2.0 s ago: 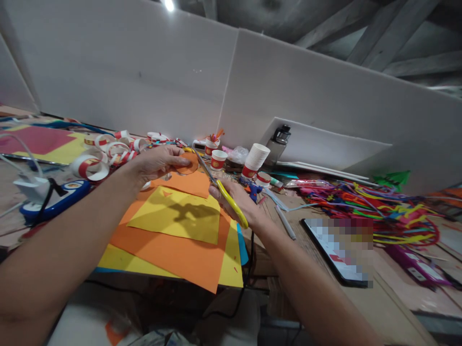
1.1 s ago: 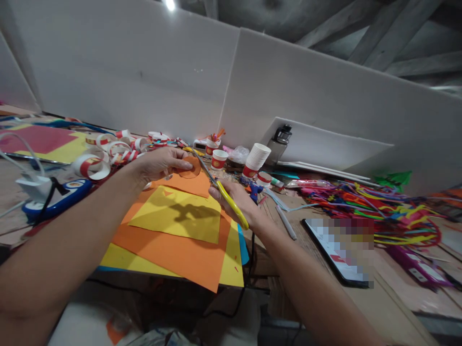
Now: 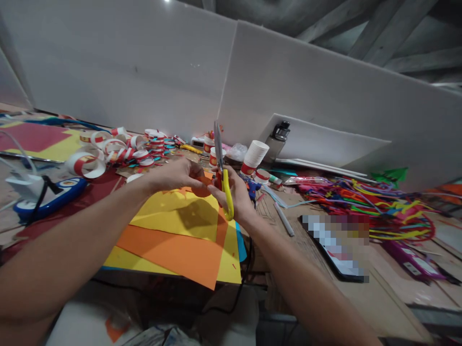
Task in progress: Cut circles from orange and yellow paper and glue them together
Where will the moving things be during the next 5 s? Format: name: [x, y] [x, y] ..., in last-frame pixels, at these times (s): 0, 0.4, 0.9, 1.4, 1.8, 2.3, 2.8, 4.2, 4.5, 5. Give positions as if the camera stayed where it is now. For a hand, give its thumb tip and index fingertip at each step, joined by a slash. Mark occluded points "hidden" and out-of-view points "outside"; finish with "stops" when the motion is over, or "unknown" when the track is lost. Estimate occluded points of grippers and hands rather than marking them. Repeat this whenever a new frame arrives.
yellow and red handled scissors: [222, 174] [239, 171] [226, 173] [219, 178] stops
orange paper circle: [203, 182] [212, 175] [198, 156] [196, 156] [196, 156] [196, 156] [197, 156] [192, 158] stops
left hand: [205, 188]/[202, 186] [219, 172]/[215, 176] [203, 153]/[200, 154] [200, 152]/[199, 152] [200, 153]/[199, 152] [199, 152]/[199, 151] [199, 152]/[193, 153] [197, 156]/[196, 155] stops
right hand: [204, 185]/[214, 172] [219, 172]/[227, 168] [212, 176]/[216, 179] [208, 180]/[213, 186] [207, 181]/[212, 186] [207, 181]/[214, 188] [206, 182]/[211, 186] [211, 180]/[215, 187] [209, 182]/[213, 188] [208, 183]/[215, 188]

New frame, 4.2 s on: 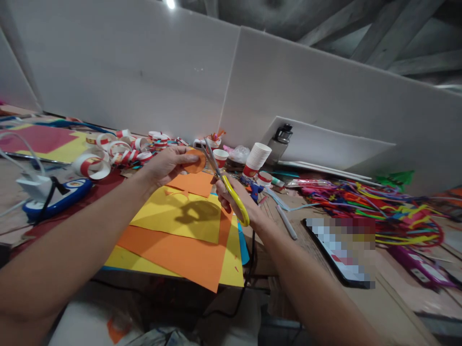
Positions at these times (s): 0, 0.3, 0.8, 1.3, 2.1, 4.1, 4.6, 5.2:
yellow and red handled scissors: [222, 180] [220, 180] [220, 179] [222, 179] [202, 218] stops
orange paper circle: [195, 161] [196, 160] [196, 159] [195, 159] [193, 156] [181, 175] [185, 158] [198, 175]
small orange paper sheet: [193, 183] [193, 183] [193, 183] [193, 183] [193, 183] [197, 183] [214, 163] [215, 171]
left hand: [200, 158]/[199, 157] [200, 158]/[199, 157] [202, 157]/[200, 157] [200, 156]/[199, 156] [194, 152]/[191, 155] [183, 178]/[183, 173] [190, 156]/[188, 156] [205, 174]/[199, 173]
right hand: [213, 182]/[217, 189] [211, 184]/[216, 190] [210, 185]/[218, 190] [212, 183]/[219, 191] [215, 228]/[205, 220] [209, 188]/[215, 182] [220, 174]/[218, 168] [227, 167]/[227, 162]

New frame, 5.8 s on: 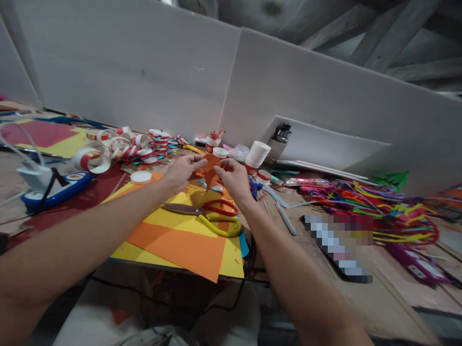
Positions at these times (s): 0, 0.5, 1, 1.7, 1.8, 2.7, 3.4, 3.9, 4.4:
orange paper circle: [204, 165] [203, 170] [203, 172] [202, 167] [203, 167] [213, 164] [217, 160] [215, 160] [211, 162]
small orange paper sheet: [212, 168] [209, 167] [207, 153] [212, 155] [212, 153] [210, 153] [217, 148] [214, 144] [212, 145]
left hand: [212, 161]/[206, 162] [207, 171]/[201, 164] [208, 165]/[201, 164] [205, 156]/[204, 157] [206, 156]/[205, 158] [212, 164]/[208, 164] [207, 151]/[208, 158] [210, 158]/[208, 154] [213, 159]/[207, 157]
right hand: [214, 167]/[216, 167] [225, 164]/[219, 164] [221, 168]/[212, 165] [217, 163]/[220, 168] [217, 163]/[220, 167] [214, 165]/[218, 164] [220, 161]/[224, 162] [215, 163]/[220, 164] [213, 165]/[216, 168]

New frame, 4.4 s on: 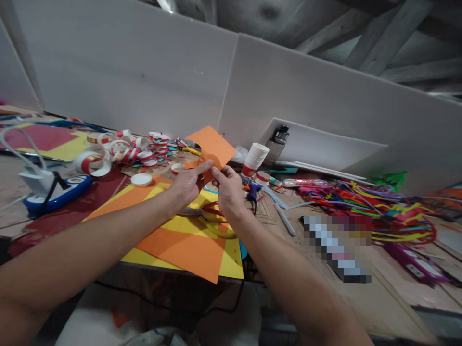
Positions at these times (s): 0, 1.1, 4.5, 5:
yellow and red handled scissors: [203, 213] [202, 213] hidden [208, 173]
orange paper circle: [210, 164] [185, 152] [192, 155] [192, 155]
small orange paper sheet: [211, 148] [194, 137] [191, 133] [193, 133]
left hand: [212, 161]/[206, 159] [190, 148]/[187, 145] stops
right hand: [212, 167]/[216, 170] [221, 224]/[204, 205] unknown

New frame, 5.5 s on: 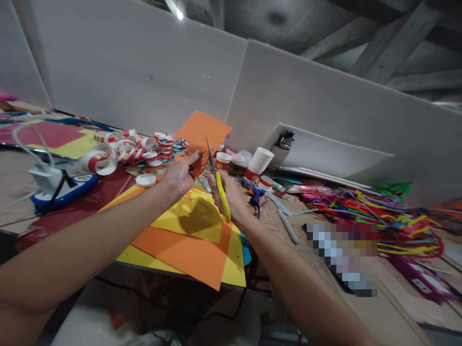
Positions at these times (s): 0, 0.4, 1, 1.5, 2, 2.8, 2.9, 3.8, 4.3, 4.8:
yellow and red handled scissors: [216, 177] [217, 177] [219, 177] [220, 176] [221, 176] [222, 176] [222, 176] [221, 176] [221, 176] [210, 197]
orange paper circle: [198, 158] [198, 158] [198, 159] [198, 159] [198, 160] [197, 161] [197, 162] [196, 162] [195, 162] [174, 150]
small orange paper sheet: [203, 135] [205, 134] [207, 132] [208, 132] [212, 133] [214, 132] [214, 132] [216, 136] [214, 139] [184, 145]
left hand: [201, 152]/[193, 146] [200, 153]/[195, 145] [202, 153]/[196, 145] [202, 153]/[196, 143] [204, 154]/[201, 145] [205, 155]/[203, 148] [205, 155]/[202, 148] [205, 158]/[194, 148] [203, 158]/[194, 148] [183, 148]/[176, 138]

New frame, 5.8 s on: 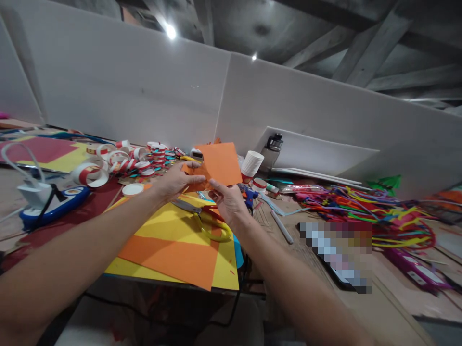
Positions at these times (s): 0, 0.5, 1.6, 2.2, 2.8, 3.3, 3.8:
yellow and red handled scissors: [200, 212] [200, 212] [200, 212] [200, 209] [211, 181] stops
orange paper circle: [198, 177] [205, 179] [188, 164] [175, 152] [175, 151] [176, 150] [183, 155]
small orange paper sheet: [219, 164] [226, 169] [204, 158] [185, 147] [188, 143] [189, 140] [186, 148]
left hand: [208, 178]/[201, 167] [215, 182]/[206, 179] [193, 165]/[187, 165] [180, 153]/[175, 148] [180, 153]/[174, 146] [181, 152]/[176, 144] [188, 156]/[183, 151]
right hand: [211, 180]/[217, 171] [218, 179]/[225, 172] [200, 190]/[207, 194] [209, 222]/[201, 208] [205, 195]/[202, 194] [202, 192]/[202, 193] [200, 192]/[206, 197]

